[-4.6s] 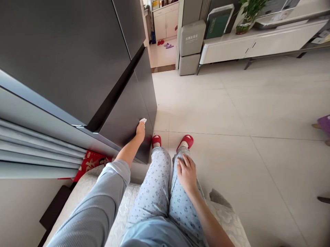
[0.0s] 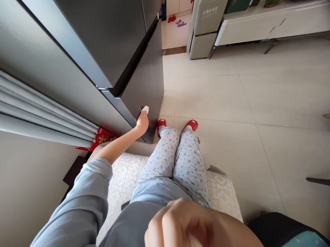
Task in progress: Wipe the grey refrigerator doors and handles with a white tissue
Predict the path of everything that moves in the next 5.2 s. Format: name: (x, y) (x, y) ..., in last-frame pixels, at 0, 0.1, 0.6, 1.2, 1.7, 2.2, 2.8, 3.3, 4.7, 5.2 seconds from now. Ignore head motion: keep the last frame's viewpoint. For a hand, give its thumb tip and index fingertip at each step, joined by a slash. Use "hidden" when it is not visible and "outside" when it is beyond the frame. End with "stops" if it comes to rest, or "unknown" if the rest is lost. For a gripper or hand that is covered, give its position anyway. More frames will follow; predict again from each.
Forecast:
white tissue: (145, 110) (141, 103) (138, 120) (115, 97) (134, 126) (122, 111) (120, 118) (131, 117) (141, 139) (151, 141)
left hand: (148, 121)/(150, 114) (144, 115)/(145, 108) (138, 130)/(143, 121) (125, 108)/(117, 96) (137, 129)/(134, 124) (129, 117)/(123, 106) (125, 120)/(122, 114) (136, 123)/(135, 116) (143, 139)/(144, 138) (141, 139)/(150, 138)
right hand: outside outside (183, 149)/(183, 144) (184, 154)/(187, 146) (184, 153)/(187, 146) (184, 154)/(187, 146) (184, 154)/(187, 146) (184, 154)/(187, 146) (185, 154)/(187, 147) (159, 144)/(154, 142)

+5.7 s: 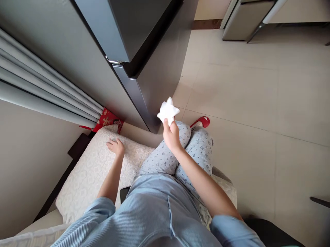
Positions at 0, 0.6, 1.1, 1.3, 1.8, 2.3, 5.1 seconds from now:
white tissue: (168, 111) (149, 112) (148, 103) (151, 106) (152, 94) (149, 58) (152, 45)
left hand: (118, 138)/(111, 137) (128, 139)/(126, 136) stops
right hand: (164, 117)/(161, 112) (146, 121)/(150, 107) (142, 115)/(146, 99) (143, 117)/(148, 103) (141, 105)/(147, 93) (137, 79)/(147, 58) (141, 54)/(153, 43)

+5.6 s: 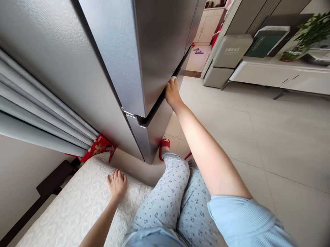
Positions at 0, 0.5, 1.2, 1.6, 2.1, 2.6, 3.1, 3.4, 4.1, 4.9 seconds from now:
white tissue: (173, 80) (175, 75) (164, 95) (167, 95) (179, 76) hidden hidden hidden hidden (167, 86)
right hand: (165, 81)/(165, 77) (169, 76)/(165, 75) (154, 101)/(150, 99) (157, 99)/(156, 102) (175, 79)/(175, 76) (168, 86)/(166, 90) unknown

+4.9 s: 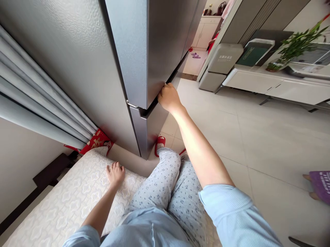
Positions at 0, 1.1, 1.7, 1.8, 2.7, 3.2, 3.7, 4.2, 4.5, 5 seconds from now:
white tissue: (166, 85) (159, 94) (157, 97) (156, 97) (152, 107) (162, 103) (169, 120) (162, 145) (153, 146) (156, 144)
left hand: (121, 166)/(120, 163) (120, 166)/(120, 163) (120, 166)/(120, 163) (120, 166)/(120, 163) (120, 166)/(120, 164) (121, 166)/(120, 164) (140, 155)/(139, 163) (156, 145)/(158, 140) (148, 146)/(152, 145) (155, 146)/(150, 147)
right hand: (160, 91)/(156, 96) (151, 100)/(148, 109) (150, 104)/(147, 112) (148, 104)/(146, 112) (158, 94)/(153, 107) (176, 90)/(164, 102) (183, 112)/(173, 116) (167, 143)/(157, 136) (163, 143)/(154, 137) (159, 145)/(161, 134)

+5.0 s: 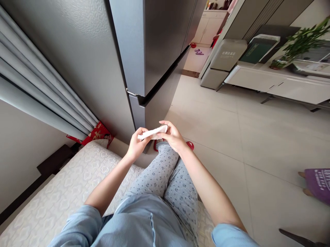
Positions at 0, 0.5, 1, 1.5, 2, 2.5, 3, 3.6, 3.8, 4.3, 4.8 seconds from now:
white tissue: (153, 132) (169, 127) (181, 70) (174, 71) (174, 67) (181, 59) hidden hidden hidden hidden hidden
left hand: (152, 134)/(147, 135) (137, 145)/(136, 141) (112, 158)/(114, 158) stops
right hand: (156, 133)/(159, 124) (167, 125)/(170, 126) (185, 72)/(182, 69) (175, 73)/(170, 70) (171, 69)/(168, 74) (172, 58)/(173, 68) (171, 65)/(172, 67) (169, 69)/(169, 72) (169, 71)/(167, 73) (165, 76)/(163, 81) (160, 82)/(158, 89)

